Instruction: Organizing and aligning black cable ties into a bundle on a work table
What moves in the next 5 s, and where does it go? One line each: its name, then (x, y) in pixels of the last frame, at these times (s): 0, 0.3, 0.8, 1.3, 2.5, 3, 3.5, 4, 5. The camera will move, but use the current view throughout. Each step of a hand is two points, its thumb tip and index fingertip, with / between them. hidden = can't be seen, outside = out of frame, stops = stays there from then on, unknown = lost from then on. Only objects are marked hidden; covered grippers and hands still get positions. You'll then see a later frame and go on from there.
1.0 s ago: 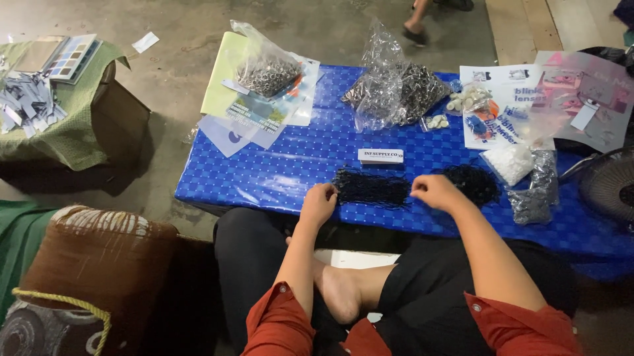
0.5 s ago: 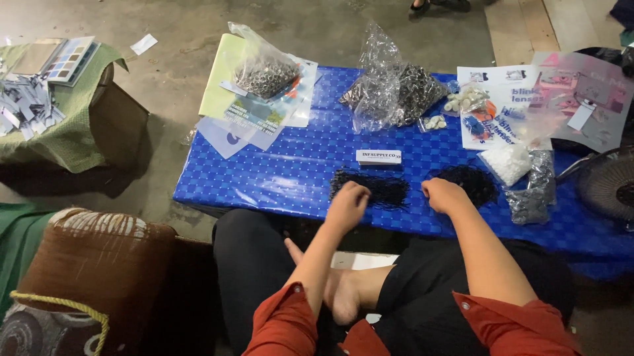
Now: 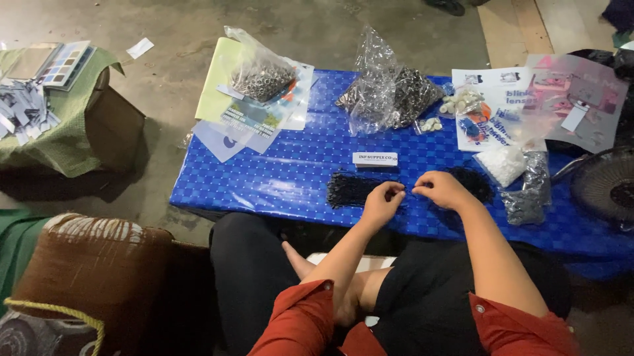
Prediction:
black cable tie: (428, 190) (424, 193) (385, 193) (363, 202) hidden hidden hidden hidden hidden
black cable tie: hidden hidden hidden hidden (421, 193) (415, 196) (392, 188) (372, 190) (364, 194)
left hand: (403, 194)/(403, 189) (406, 195)/(404, 194) (356, 185)/(357, 187) (330, 194)/(329, 196) (380, 200)/(382, 196) (400, 201)/(397, 197) (366, 186)/(365, 184) (338, 188)/(336, 184) (328, 193)/(331, 191)
right hand: (416, 188)/(416, 193) (409, 193)/(409, 202) (414, 193)/(417, 203) (398, 205)/(404, 214) (403, 193)/(406, 198) (399, 195)/(404, 204) (418, 190)/(417, 194) (407, 192)/(407, 196) (421, 203)/(414, 200)

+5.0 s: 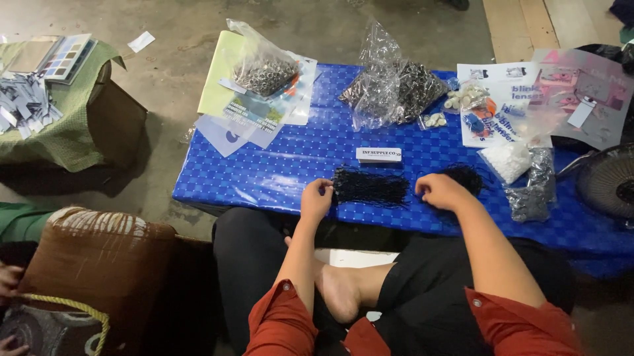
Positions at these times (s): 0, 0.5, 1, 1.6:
black cable tie: hidden (429, 184) (421, 187) (402, 177)
left hand: (331, 188)/(333, 186) (346, 184)/(350, 181) (404, 191)/(403, 186) (378, 177)/(377, 176)
right hand: (424, 199)/(417, 196) (411, 181)/(412, 186) (406, 184)/(405, 192) (422, 179)/(419, 178)

